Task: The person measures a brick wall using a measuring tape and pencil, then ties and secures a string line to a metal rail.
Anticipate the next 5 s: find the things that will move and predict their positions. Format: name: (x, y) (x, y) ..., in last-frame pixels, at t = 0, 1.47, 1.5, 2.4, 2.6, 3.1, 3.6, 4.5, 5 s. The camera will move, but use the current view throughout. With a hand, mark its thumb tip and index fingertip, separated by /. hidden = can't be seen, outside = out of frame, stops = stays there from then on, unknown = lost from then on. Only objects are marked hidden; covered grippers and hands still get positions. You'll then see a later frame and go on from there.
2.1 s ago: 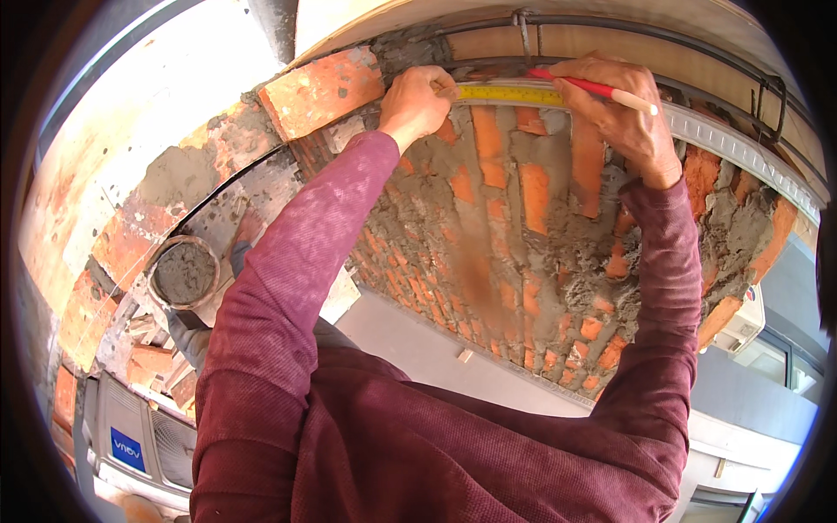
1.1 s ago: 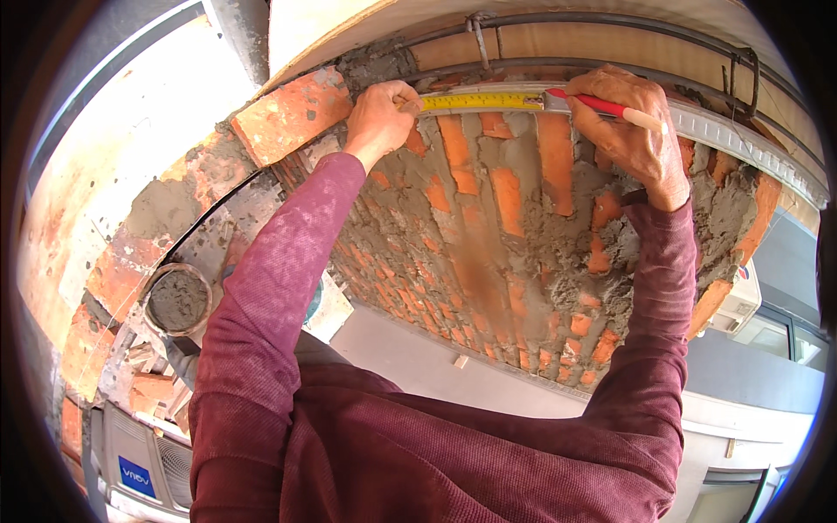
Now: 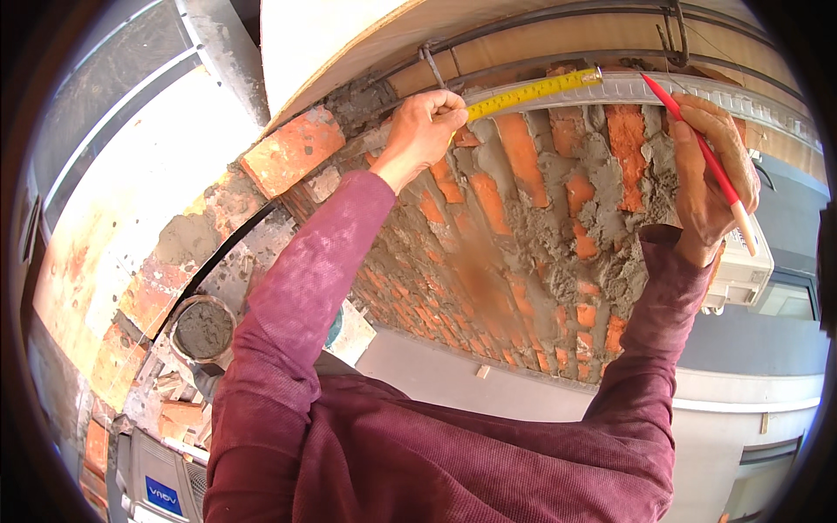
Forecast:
yellow measuring tape: (517, 95) (538, 92) (537, 92) (520, 97) (519, 97) (520, 96) (531, 93) (526, 91) (655, 94)
red marker pen with white end: (704, 150) (706, 146) (705, 145) (615, 72) (613, 72) (610, 71) (716, 118) (705, 119) (794, 295)
left hand: (464, 115)/(462, 116) (480, 101)/(473, 105) (477, 100)/(470, 103) (478, 107)/(475, 109) (480, 107)/(473, 107) (481, 106)/(474, 108) (475, 103)/(465, 104) (468, 104)/(460, 104) (595, 86)/(584, 87)
right hand: (680, 122)/(685, 111) (681, 117)/(686, 105) (679, 115)/(683, 103) (580, 83)/(587, 71) (581, 79)/(584, 72) (588, 81)/(584, 72) (684, 99)/(682, 90) (674, 96)/(675, 87) (791, 255)/(799, 251)

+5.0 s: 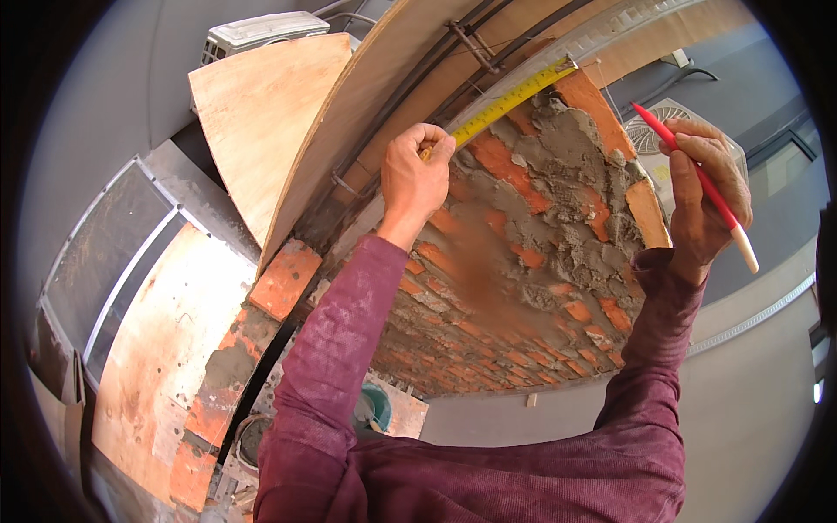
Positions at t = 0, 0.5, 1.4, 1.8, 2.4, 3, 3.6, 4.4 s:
yellow measuring tape: (500, 107) (498, 100) (496, 97) (487, 108) (485, 112) (483, 113) (482, 114) (493, 100)
red marker pen with white end: (702, 180) (681, 184) (639, 65) (562, 41) (566, 31) (550, 41) (549, 44) (627, 35)
right hand: (673, 148)/(677, 137) (649, 155)/(653, 144) (594, 55)/(591, 42) (541, 61)/(531, 51) (544, 52)/(542, 45) (531, 61)/(528, 52) (529, 65)/(526, 58) (597, 43)/(594, 32)

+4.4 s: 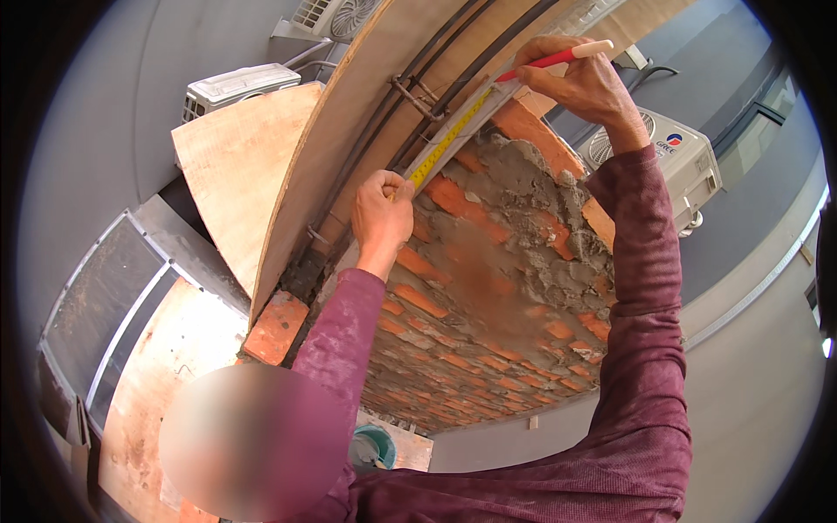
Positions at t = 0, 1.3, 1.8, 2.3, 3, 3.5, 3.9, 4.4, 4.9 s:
yellow measuring tape: (443, 144) (519, 63) (517, 60) (523, 60) (514, 61) (519, 60) (520, 62) (512, 74) (513, 74)
red marker pen with white end: (555, 59) (690, 81) (684, 81) (680, 60) (638, 28) (631, 25) (636, 21) (584, 19) (583, 20)
left hand: (409, 185)/(401, 190) (475, 106)/(467, 112) (481, 101)/(475, 108) (487, 97)/(476, 105) (476, 97)/(469, 105) (480, 99)/(474, 106) stops
right hand: (526, 74)/(524, 63) (663, 59)/(657, 46) (656, 62)/(649, 48) (651, 44)/(645, 33) (608, 15)/(609, 8) (603, 15)/(601, 6) (599, 13)/(591, 1) (559, 32)/(555, 25) (559, 33)/(553, 24)

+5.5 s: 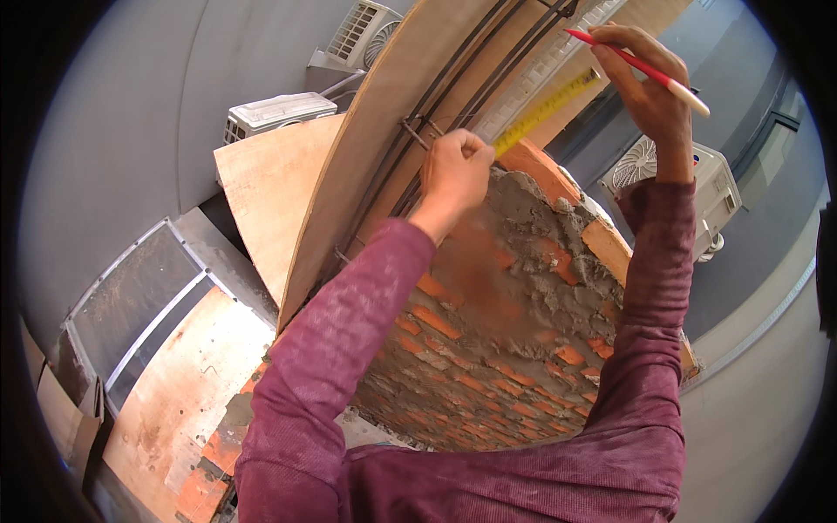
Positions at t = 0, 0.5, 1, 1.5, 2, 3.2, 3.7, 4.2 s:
yellow measuring tape: (536, 118) (417, 370) (249, 484) (261, 493) (268, 499) (279, 513) outside outside
red marker pen with white end: (641, 67) (558, 131) (548, 131) (484, 202) (430, 267) (397, 301) (382, 328) (300, 482)
left hand: (486, 151)/(480, 158) (373, 389)/(367, 389) (253, 499)/(252, 500) (264, 501)/(265, 501) (269, 509)/(276, 510) outside outside outside/(244, 522)
right hand: (602, 47)/(596, 32) (545, 128)/(540, 106) (542, 125)/(535, 106) (486, 201)/(479, 194) (440, 271)/(428, 266) (405, 307)/(394, 300) (385, 338)/(378, 327) (287, 487)/(289, 482)

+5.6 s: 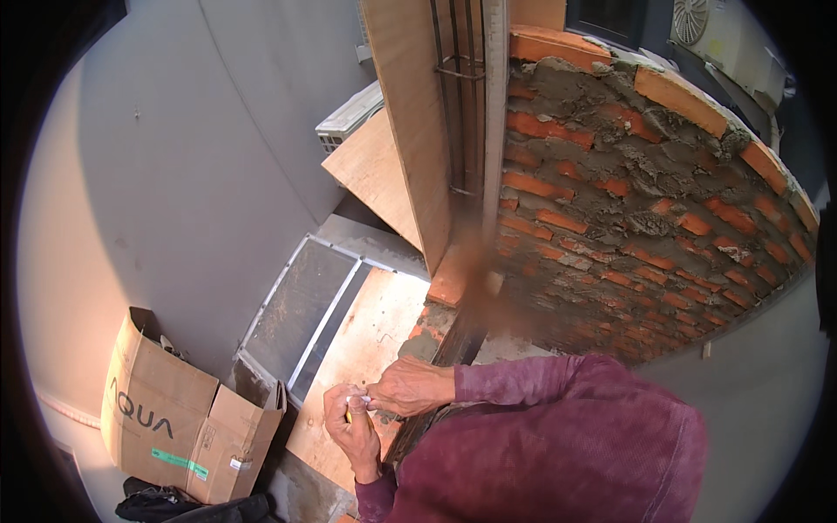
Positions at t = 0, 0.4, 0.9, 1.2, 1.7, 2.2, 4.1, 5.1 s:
yellow measuring tape: (349, 416) (348, 404) (320, 398) (338, 394) (370, 407) (397, 410) outside outside
red marker pen with white end: (370, 399) (367, 390) (442, 315) (435, 325) (411, 338) (417, 344) outside outside
small white pen cap: (356, 399) (351, 387) (292, 382) (320, 375) (341, 383) (365, 385) hidden hidden
left hand: (357, 395)/(365, 398) (354, 381)/(360, 385) (276, 387)/(294, 380) (297, 376)/(323, 368) (322, 391)/(342, 370) (347, 394)/(367, 374) outside outside
right hand: (373, 405)/(389, 395) (370, 393)/(389, 381) (431, 317)/(430, 322) (403, 348)/(402, 347) (384, 368)/(383, 365) (392, 372)/(391, 369) outside outside

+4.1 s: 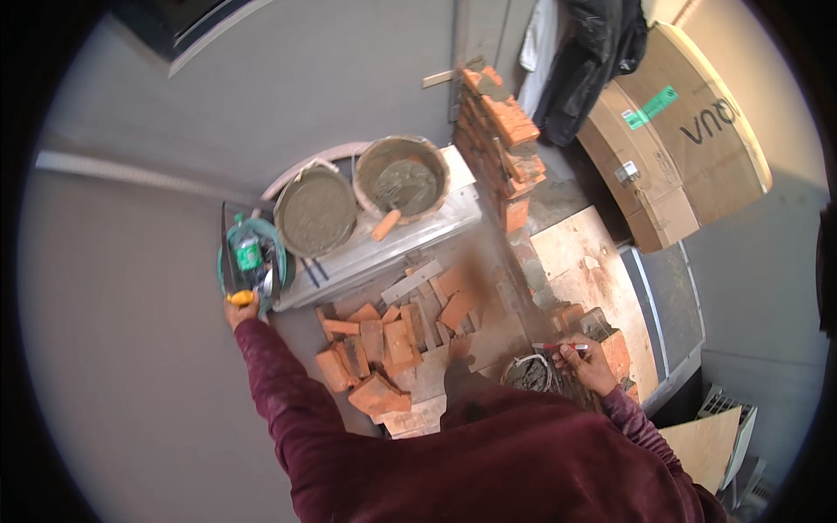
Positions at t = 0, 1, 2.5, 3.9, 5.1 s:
yellow measuring tape: (241, 298) (265, 295) (265, 295) hidden hidden
red marker pen with white end: (560, 346) (253, 267) (361, 380) hidden hidden
left hand: (256, 290)/(241, 289) (270, 273)/(266, 266) (618, 378)/(627, 378) (623, 402)/(624, 401) (598, 447)/(591, 446)
right hand: (565, 348)/(559, 350) (530, 362)/(527, 351) (560, 472)/(557, 470) (536, 502)/(535, 498) (604, 496)/(605, 495)

